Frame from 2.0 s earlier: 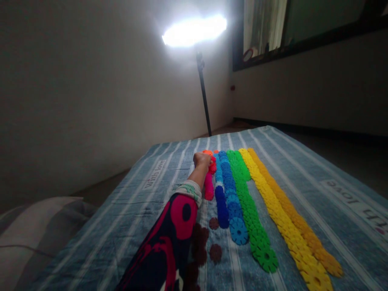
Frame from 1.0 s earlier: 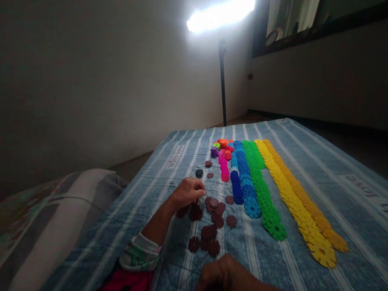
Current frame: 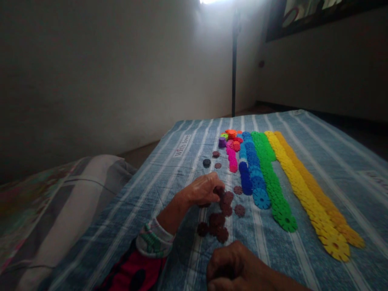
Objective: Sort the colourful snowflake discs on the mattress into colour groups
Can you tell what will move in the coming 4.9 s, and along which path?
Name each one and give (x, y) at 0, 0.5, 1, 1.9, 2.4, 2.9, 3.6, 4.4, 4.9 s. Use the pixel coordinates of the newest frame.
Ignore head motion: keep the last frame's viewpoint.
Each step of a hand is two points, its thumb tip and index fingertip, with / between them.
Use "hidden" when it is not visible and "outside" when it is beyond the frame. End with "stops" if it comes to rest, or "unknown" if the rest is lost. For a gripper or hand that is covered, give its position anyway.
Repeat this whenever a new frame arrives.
small bunch of brown discs: (219, 192) (216, 188) (216, 188) hidden hidden hidden (220, 160) stops
left hand: (217, 199)/(220, 197) (216, 195)/(217, 192) (217, 198)/(218, 193) (218, 164)/(217, 163) (219, 166)/(219, 164) (221, 159)/(220, 157) (199, 190)/(203, 188) (203, 199)/(203, 198) (202, 209)/(205, 200)
right hand: outside outside outside outside outside/(205, 290) outside/(205, 290) outside outside outside

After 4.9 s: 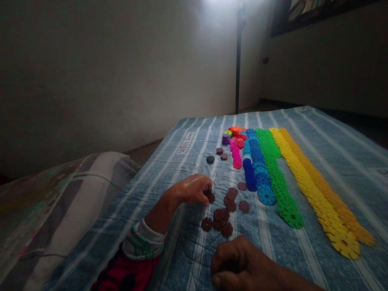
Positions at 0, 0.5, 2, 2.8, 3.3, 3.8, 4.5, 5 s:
small bunch of brown discs: (209, 196) (213, 196) (215, 180) (216, 179) (223, 153) stops
left hand: (206, 204)/(208, 196) (211, 203)/(212, 199) (217, 184)/(218, 177) (215, 182)/(215, 182) (224, 155)/(222, 155) (219, 152)/(217, 147) (191, 201)/(196, 192) (195, 196)/(195, 191)
right hand: (215, 289)/(222, 288) (216, 290)/(222, 288) (213, 288)/(214, 286) (210, 287)/(211, 283) unknown

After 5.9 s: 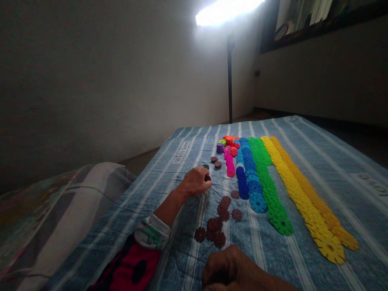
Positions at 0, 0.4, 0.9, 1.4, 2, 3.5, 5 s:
reddish-brown snowflake discs: (207, 178) (217, 161) (220, 162) stops
left hand: (208, 181)/(208, 181) (219, 163)/(217, 164) (210, 188)/(210, 193) (209, 190)/(210, 195) (210, 189)/(210, 193) (214, 198)/(217, 198) (219, 213)/(223, 210)
right hand: outside outside outside (230, 234)/(235, 243) (240, 217)/(240, 214) stops

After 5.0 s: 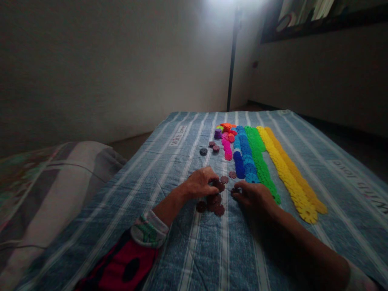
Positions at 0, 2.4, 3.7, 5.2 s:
small bunch of brown discs: (219, 186) (224, 180) (218, 183) (217, 183)
left hand: (216, 190)/(219, 188) (222, 179)/(220, 176) (219, 187)/(221, 182) (217, 188)/(218, 188)

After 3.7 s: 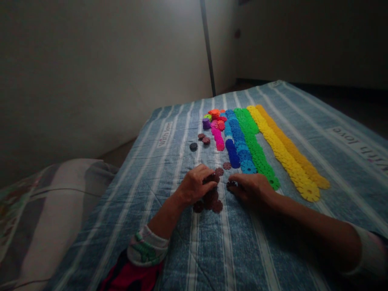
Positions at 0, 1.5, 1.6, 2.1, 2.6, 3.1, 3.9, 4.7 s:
small bunch of brown discs: (212, 179) (210, 180) (210, 180) (210, 181) (209, 182) (199, 167) (204, 136) (203, 139)
left hand: (215, 183)/(216, 178) (212, 185)/(213, 184) (213, 186)/(212, 184) (213, 185)/(211, 185) (210, 185)/(210, 186) (200, 169)/(201, 171) (205, 140)/(203, 142) (218, 176)/(213, 177)

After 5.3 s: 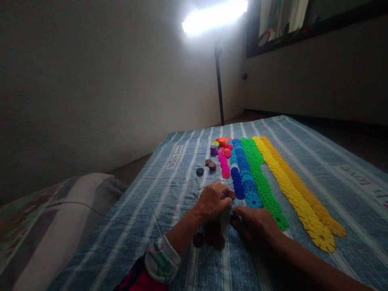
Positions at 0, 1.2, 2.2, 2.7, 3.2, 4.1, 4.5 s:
brown snowflake disc: (226, 194) (216, 187) (211, 163) stops
brown snowflake disc: (231, 196) (217, 189) (212, 164) hidden hidden hidden hidden
brown snowflake disc: (211, 227) (211, 227) (211, 227) (214, 223) (215, 215) (218, 202) (219, 203)
left hand: (229, 199)/(229, 199) (219, 189)/(218, 191) (210, 168)/(210, 167) (213, 229)/(214, 225) unknown

